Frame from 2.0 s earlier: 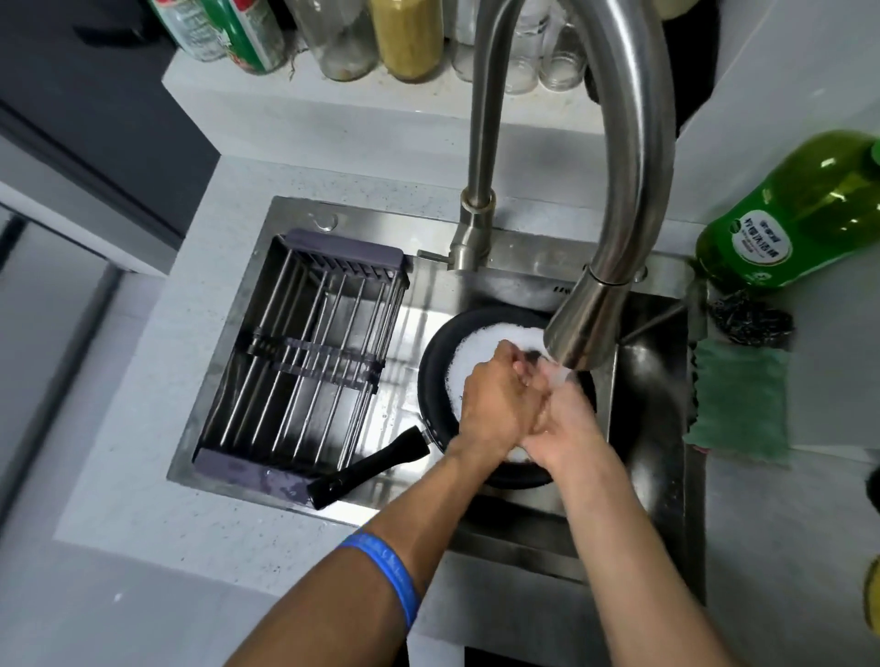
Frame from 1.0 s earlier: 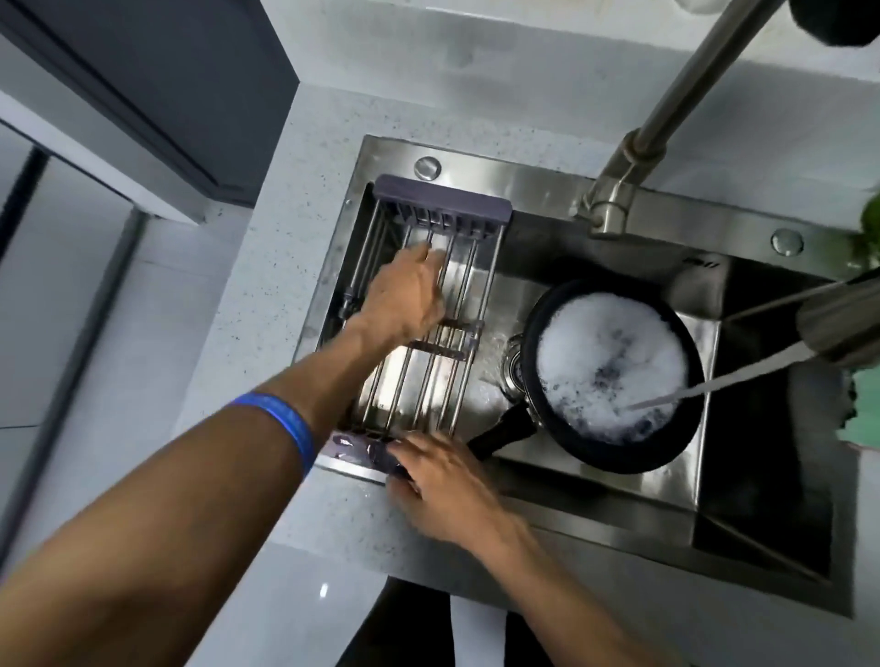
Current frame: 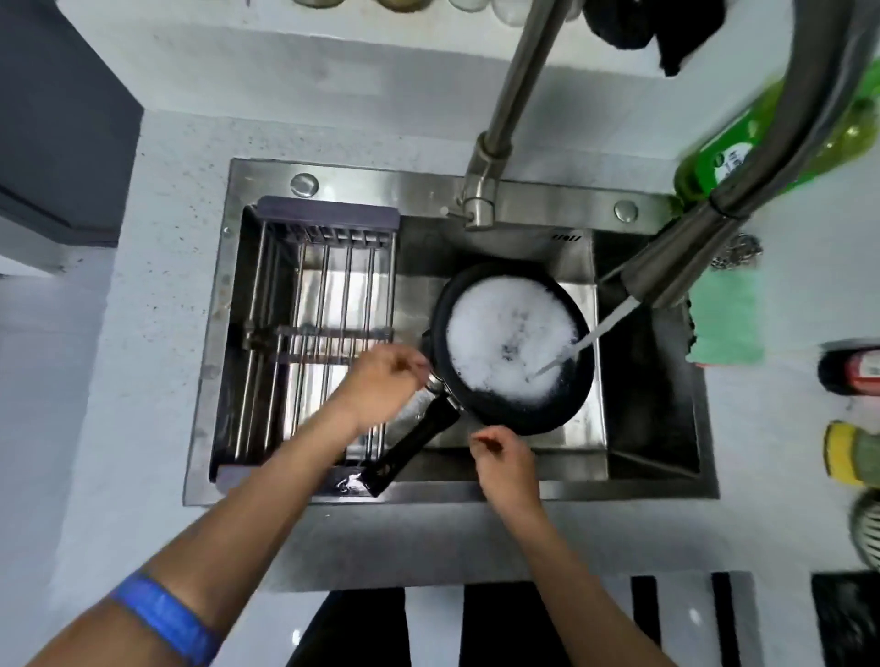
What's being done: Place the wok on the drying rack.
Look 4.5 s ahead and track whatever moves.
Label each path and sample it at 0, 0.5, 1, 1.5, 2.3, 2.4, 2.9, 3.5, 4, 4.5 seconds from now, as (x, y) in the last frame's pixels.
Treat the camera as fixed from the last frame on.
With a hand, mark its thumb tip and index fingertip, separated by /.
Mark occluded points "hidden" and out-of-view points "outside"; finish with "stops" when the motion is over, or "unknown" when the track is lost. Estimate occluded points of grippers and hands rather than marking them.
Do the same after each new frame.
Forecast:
black wok: (510, 348) (513, 347) (565, 371) (564, 361) (539, 351) (537, 338) (509, 334) (511, 350) stops
steel faucet spray head: (677, 259) (669, 250) (676, 256) (678, 258) (630, 266) (635, 269) (634, 260) (624, 257) (630, 219) (659, 214)
left hand: (428, 380)/(435, 376) (447, 410)/(437, 395) (503, 455)/(472, 456) (485, 451)/(454, 428) (492, 447)/(473, 439) (500, 450)/(482, 452) (495, 450)/(489, 457) (457, 440)/(444, 419) (451, 438)/(435, 413) (443, 432)/(434, 409)
right hand: (477, 440)/(469, 434) (665, 239)/(685, 221) (668, 229)/(664, 234) (667, 234)/(686, 268) (625, 249)/(650, 274) (633, 248)/(660, 274) (631, 245)/(645, 269) (623, 245)/(615, 264) (617, 215)/(609, 223) (649, 210)/(646, 210)

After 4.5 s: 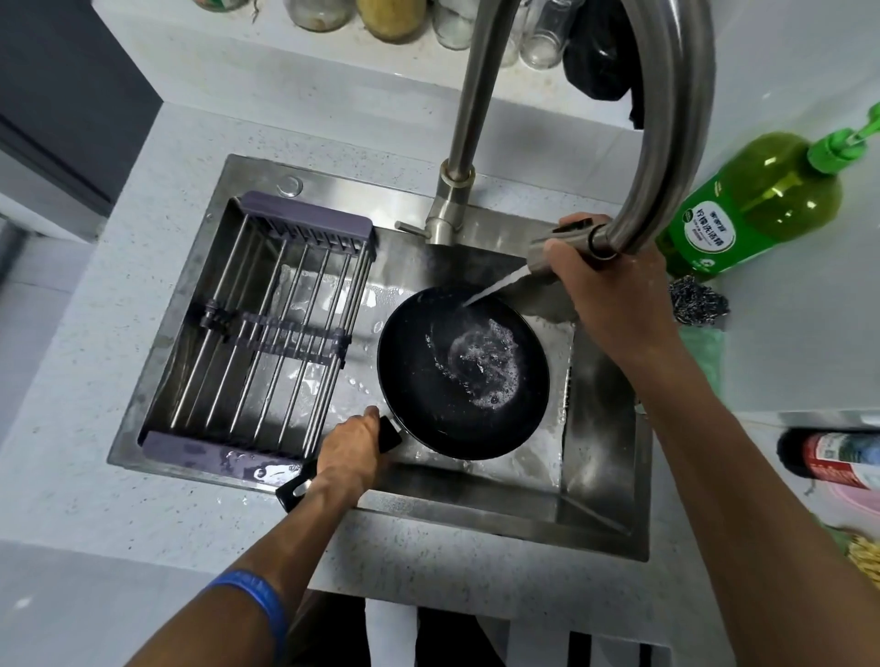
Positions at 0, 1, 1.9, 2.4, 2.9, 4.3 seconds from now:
steel faucet spray head: (567, 249) (580, 289) (580, 289) hidden hidden hidden
left hand: (378, 440)/(374, 417) (386, 445)/(374, 422) (408, 435)/(380, 414) (405, 434)/(379, 414) stops
right hand: (554, 243)/(550, 243) (556, 326)/(558, 317) (431, 379)/(449, 353) (457, 363)/(486, 348) (439, 316)/(467, 303) (462, 378)/(468, 354)

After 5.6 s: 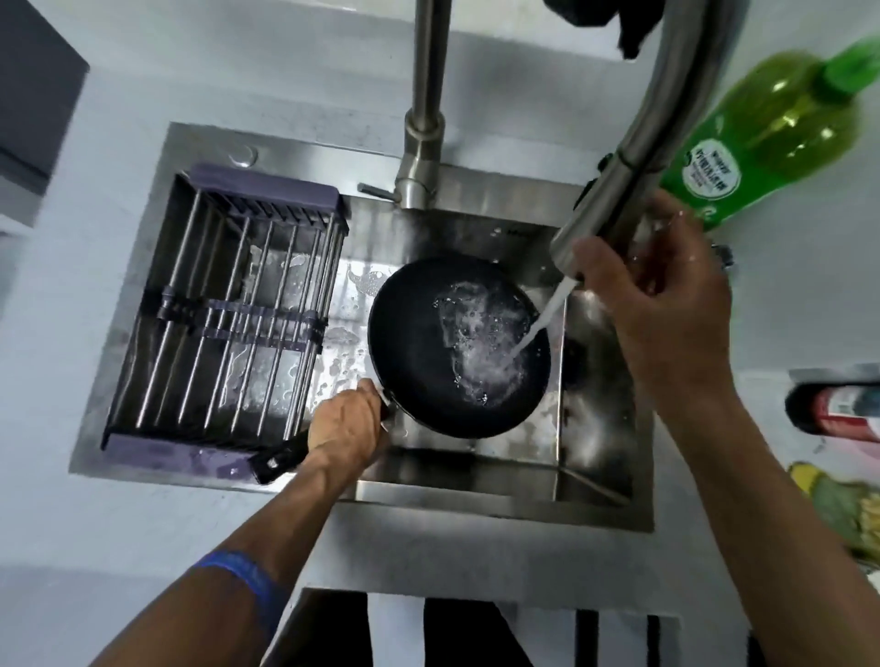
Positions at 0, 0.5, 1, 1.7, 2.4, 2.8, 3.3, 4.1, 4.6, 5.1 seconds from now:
black wok: (458, 345) (504, 371) (482, 334) (459, 347) (458, 328) (489, 338) (510, 348) (416, 335) (172, 374) (148, 306)
steel faucet spray head: (600, 217) (561, 237) (536, 246) (563, 243) (532, 229) (549, 228) (575, 245) (581, 211) (544, 229) (524, 244)
left hand: (381, 413)/(365, 391) (410, 442)/(381, 447) (384, 430)/(386, 408) (372, 470)/(377, 468) (374, 481)/(374, 479) (365, 447)/(378, 422) (355, 436)/(366, 404) (349, 519)/(324, 512) (151, 627)/outside (158, 475)/(122, 516)
right hand: (584, 236)/(612, 200) (559, 195)/(596, 249) (521, 218)/(552, 265) (559, 218)/(590, 266) (531, 206)/(548, 252) (548, 211)/(571, 255) (556, 228)/(581, 267) (572, 195)/(586, 230) (523, 220)/(522, 257) (468, 240)/(463, 268)

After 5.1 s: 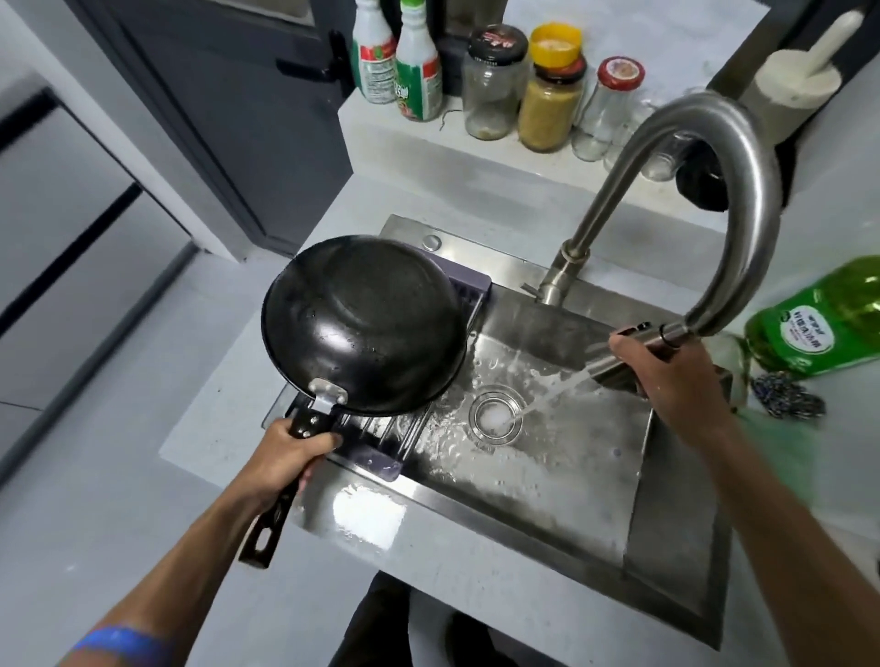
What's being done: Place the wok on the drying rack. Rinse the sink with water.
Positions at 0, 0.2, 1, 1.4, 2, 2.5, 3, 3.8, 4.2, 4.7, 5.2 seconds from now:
steel faucet spray head: (628, 351) (619, 349) (594, 340) (596, 335) (571, 317) (594, 333) (686, 350) (695, 386) (692, 406) (658, 416) (590, 408)
left hand: (337, 442)/(317, 461) (342, 437)/(327, 455) (433, 461)/(446, 443) (472, 419)/(457, 376) (390, 479)/(414, 445) (394, 488)/(414, 453) (405, 554)/(431, 465) (409, 533)/(432, 466) (410, 539)/(434, 466) (405, 546)/(432, 466) (404, 560)/(430, 468)
right hand: (612, 335)/(607, 352) (606, 334)/(596, 341) (578, 328)/(571, 332) (583, 326)/(577, 326) (561, 311)/(564, 294) (580, 327)/(582, 316) (668, 349)/(673, 362) (665, 379)/(697, 380) (659, 404)/(681, 413) (631, 412)/(650, 428) (565, 402)/(578, 423)

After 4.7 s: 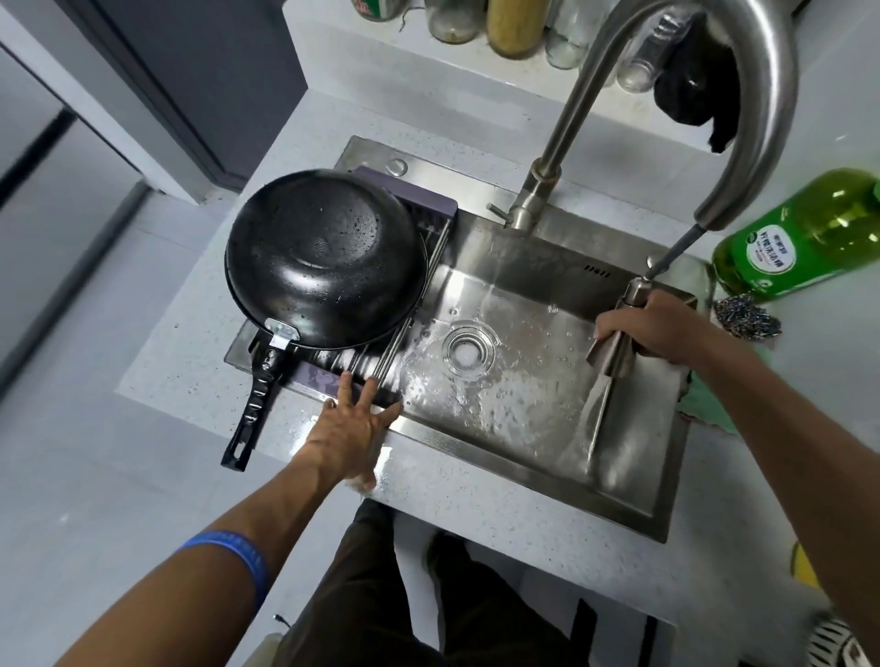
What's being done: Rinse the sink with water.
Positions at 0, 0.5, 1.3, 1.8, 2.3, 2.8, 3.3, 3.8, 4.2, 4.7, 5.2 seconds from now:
steel faucet spray head: (619, 333) (553, 327) (457, 297) (478, 252) (471, 213) (599, 264) (646, 300) (557, 298) (552, 293) (554, 291) (560, 267)
left hand: (376, 468)/(401, 394) (375, 481)/(399, 397) (376, 470)/(403, 395) (382, 451)/(406, 394) (371, 466)/(400, 395) (379, 423)/(403, 390) (373, 424)/(404, 394) (373, 434)/(403, 394) (372, 444)/(402, 394) (371, 444)/(404, 393) (380, 420)/(405, 392)
right hand: (594, 331)/(611, 344) (529, 322)/(541, 342) (433, 297)/(442, 325) (462, 253)/(464, 234) (457, 220)/(458, 198) (579, 269)/(576, 280) (622, 292)/(644, 307) (538, 292)/(538, 305) (534, 286)/(528, 288) (536, 286)/(534, 299) (543, 267)/(551, 249)

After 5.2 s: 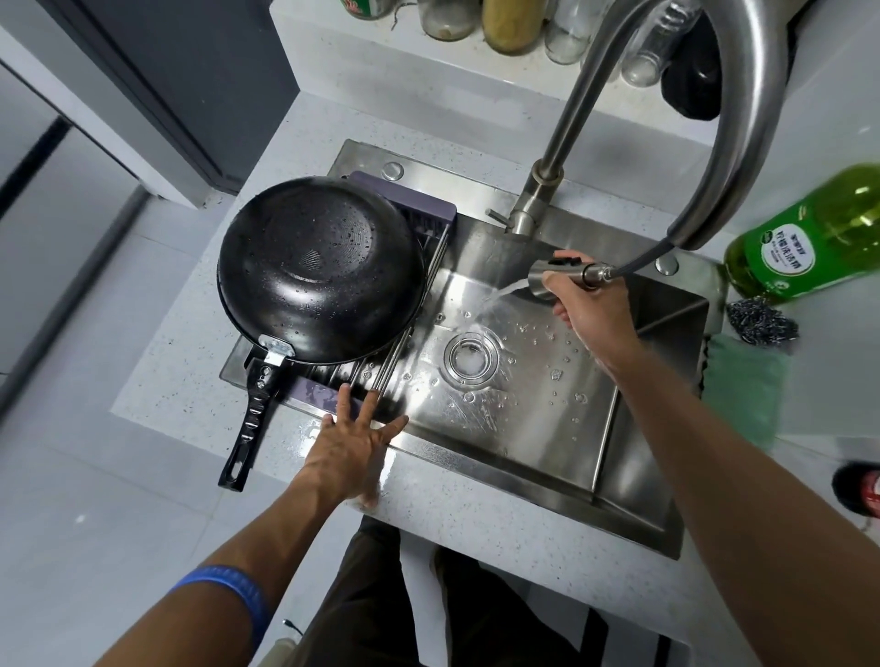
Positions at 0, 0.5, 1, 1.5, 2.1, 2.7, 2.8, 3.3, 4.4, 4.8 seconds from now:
steel faucet spray head: (564, 276) (630, 285) (553, 310) (543, 304) (546, 303) (501, 226) (480, 223) (479, 234) (498, 290) (535, 293)
left hand: (379, 437)/(405, 406) (378, 447)/(405, 406) (372, 462)/(404, 408) (377, 449)/(404, 405) (379, 453)/(405, 407) (373, 439)/(406, 406) (371, 443)/(406, 406) (371, 463)/(404, 406) (379, 459)/(403, 408) (380, 462)/(406, 408)
right hand: (546, 277)/(554, 258) (609, 289)/(632, 308) (533, 309)/(530, 310) (523, 303)/(519, 298) (526, 299)/(520, 299) (483, 231)/(489, 204) (463, 226)/(472, 194) (466, 239)/(467, 221) (481, 297)/(479, 303) (514, 300)/(512, 302)

